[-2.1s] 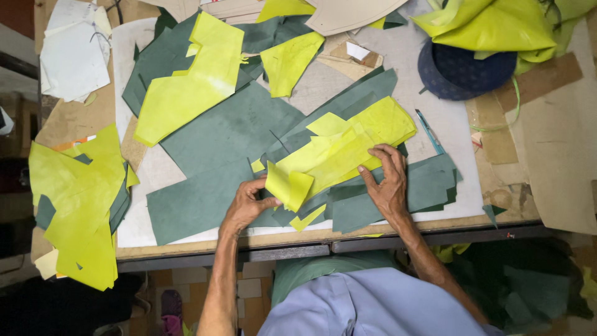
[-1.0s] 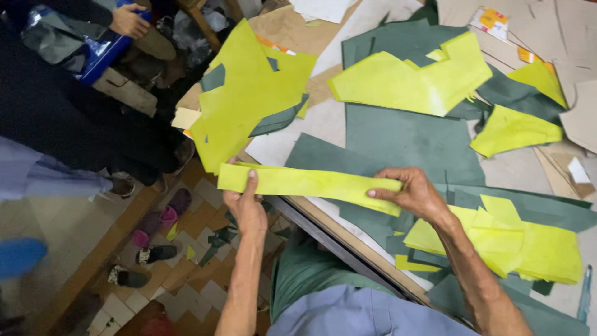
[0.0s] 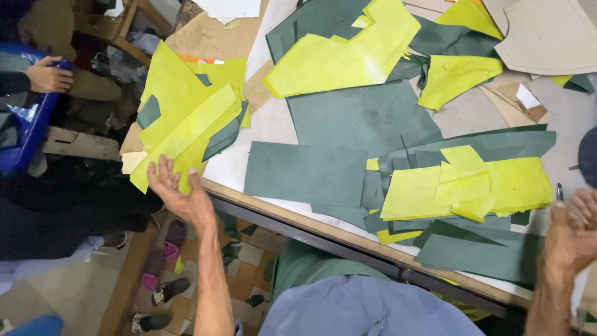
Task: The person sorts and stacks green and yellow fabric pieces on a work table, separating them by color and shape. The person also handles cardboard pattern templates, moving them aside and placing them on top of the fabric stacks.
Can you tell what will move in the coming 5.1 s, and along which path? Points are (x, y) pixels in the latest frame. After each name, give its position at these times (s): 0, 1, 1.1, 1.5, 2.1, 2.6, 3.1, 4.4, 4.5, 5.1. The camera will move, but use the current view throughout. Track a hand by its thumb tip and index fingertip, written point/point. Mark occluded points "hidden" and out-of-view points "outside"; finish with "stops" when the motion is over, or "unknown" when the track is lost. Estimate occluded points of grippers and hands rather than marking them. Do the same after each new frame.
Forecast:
small narrow yellow fabric rectangle: (461, 187) (461, 187) (461, 187) (461, 187) (474, 184) (427, 171) (417, 163) (341, 84) (343, 63) (348, 55)
left hand: (193, 175)/(152, 165) (483, 206)/(488, 184) (481, 205)/(488, 183) (478, 202)/(484, 183) (481, 197)/(488, 180) (446, 176)/(444, 162) (432, 167)/(427, 156) (363, 71)/(359, 56) (363, 59)/(361, 41) (466, 162)/(472, 151)
right hand: (550, 208)/(579, 194) (490, 221)/(525, 199) (488, 220)/(526, 198) (487, 218)/(525, 195) (486, 216)/(521, 192) (483, 215)/(514, 190) (480, 215)/(511, 189) (477, 214)/(505, 189) (478, 213)/(507, 188) (519, 229)/(532, 214)

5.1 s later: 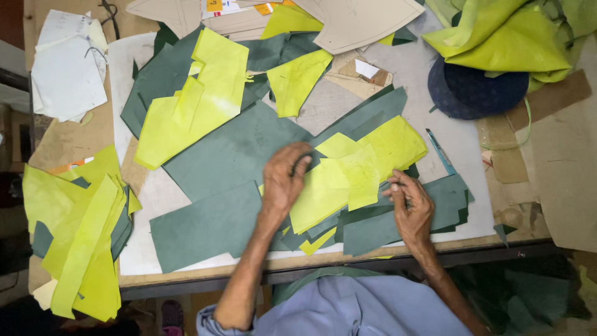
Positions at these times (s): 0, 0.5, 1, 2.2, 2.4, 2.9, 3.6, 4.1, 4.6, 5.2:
bunch of small yellow fabric squares: (360, 177) (361, 187) (398, 202) (429, 193) (404, 175) (253, 237) (97, 239) stops
large long yellow fabric panel: (344, 181) (344, 181) (344, 181) (344, 181) (344, 181) (344, 181) (344, 181) (344, 181) (365, 171) (360, 171)
left hand: (306, 158)/(305, 146) (352, 176)/(352, 168) (362, 193)/(357, 184) (350, 147)/(345, 139) (345, 170)/(343, 163) (209, 257)/(198, 243) (167, 248)/(159, 242) (326, 194)/(317, 170) (318, 196)/(320, 179) (316, 187)/(309, 178)
right hand: (391, 186)/(395, 168) (365, 197)/(381, 171) (402, 211)/(414, 187) (442, 201)/(446, 182) (412, 190)/(416, 166) (227, 262)/(210, 233) (298, 269)/(292, 258) (370, 213)/(379, 184) stops

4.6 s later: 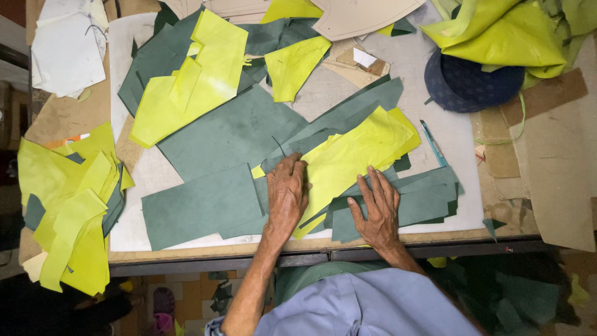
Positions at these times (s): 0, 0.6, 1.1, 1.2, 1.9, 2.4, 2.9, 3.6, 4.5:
large long yellow fabric panel: (351, 161) (348, 162) (353, 155) (364, 163) (186, 84) stops
small yellow fabric rectangle: hidden hidden (331, 155) (331, 155) (331, 155) (331, 155) (336, 157) (313, 158) (317, 160)
left hand: (303, 183)/(305, 165) (302, 173)/(295, 164) (314, 193)/(316, 177) (312, 206)/(315, 192) (105, 119)/(75, 106) (301, 162)/(297, 152) (331, 173)/(320, 154) (303, 154)/(303, 150) (302, 158)/(298, 150)
right hand: (351, 201)/(360, 177) (353, 200)/(364, 178) (355, 189)/(378, 162) (355, 182)/(361, 153) (216, 37)/outside (363, 153)/(368, 139) (347, 172)/(354, 151) (350, 167)/(363, 141) (332, 160)/(327, 149)

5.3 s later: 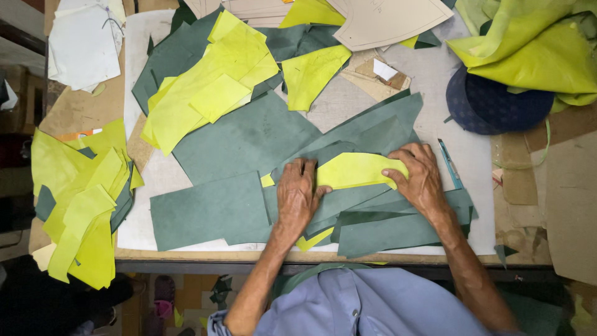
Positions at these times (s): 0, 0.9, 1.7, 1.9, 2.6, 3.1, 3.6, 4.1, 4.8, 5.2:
tapered yellow fabric piece with a peak: (356, 171) (365, 204) (343, 183) (343, 180) (273, 184) (31, 230) (99, 217) stops
wide green fabric rectangle: (207, 209) (207, 209) (207, 209) (207, 209) (207, 209) (207, 209) (207, 209) (207, 209) (218, 219) (218, 222)
left hand: (330, 187)/(313, 161) (332, 203)/(334, 193) (306, 195)/(292, 193) (304, 191)/(292, 188) (204, 236)/(199, 228) outside outside (269, 199)/(259, 180) (276, 225)/(276, 213) (239, 233)/(232, 222)
right hand: (383, 172)/(390, 157) (407, 200)/(401, 202) (383, 185)/(386, 169) (384, 184)/(388, 167) (295, 181)/(288, 168) outside (125, 147)/(129, 103) (535, 211)/(507, 208) (339, 220)/(341, 188) (337, 217)/(338, 187)

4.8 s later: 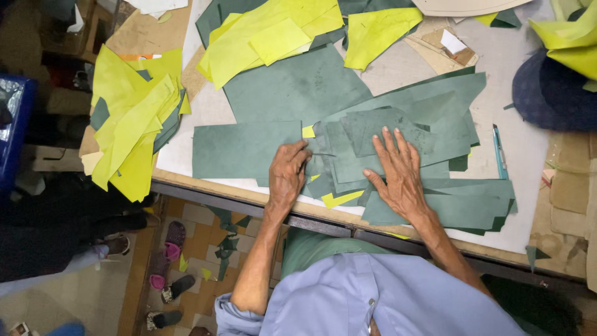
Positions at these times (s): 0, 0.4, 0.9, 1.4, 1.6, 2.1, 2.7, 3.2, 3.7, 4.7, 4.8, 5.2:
stack of long green fabric strips: (440, 204) (440, 204) (440, 204) (440, 204) (440, 204) (460, 211) (459, 217) (460, 217) (442, 225) (444, 217) stops
left hand: (303, 163)/(307, 150) (266, 163)/(262, 150) (283, 137)/(279, 119) (283, 136)/(278, 125) (285, 122)/(277, 105) (419, 223)/(417, 190) (417, 237)/(429, 196) (414, 234)/(423, 199) (396, 236)/(392, 221) (391, 221)/(397, 200) (389, 223)/(397, 203) (398, 219)/(405, 203)
right hand: (368, 171)/(378, 138) (366, 169)/(374, 138) (407, 165)/(425, 139) (493, 185)/(509, 170) (491, 188)/(504, 173) (499, 220)/(512, 195) (479, 247)/(491, 213) (485, 252)/(487, 249) (489, 244)/(491, 232) (483, 228)/(500, 207) stops

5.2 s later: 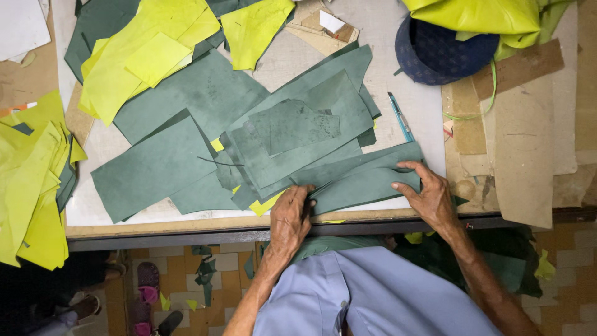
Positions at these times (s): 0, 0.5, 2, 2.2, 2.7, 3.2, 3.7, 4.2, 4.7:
stack of long green fabric strips: (364, 182) (356, 179) (187, 162) (102, 58) (100, 27) stops
small angular green fabric piece: (299, 126) (299, 126) (299, 126) (299, 126) (299, 126) (290, 117) (229, 141) (125, 43) (125, 43)
left hand: (311, 203)/(311, 186) (318, 196)/(302, 169) (131, 202)/(125, 191) (32, 115)/(7, 103) (190, 132)/(188, 118) (260, 150)/(252, 137) (182, 126)/(181, 117) (188, 94)/(179, 82) (237, 137)/(226, 114)
right hand: (394, 186)/(402, 164) (381, 190)/(381, 153) (191, 147)/(182, 119) (113, 23)/outside (339, 73)/(344, 61) (299, 115)/(303, 99) (252, 149)/(252, 133) (336, 111)/(341, 99) (334, 112)/(342, 81)

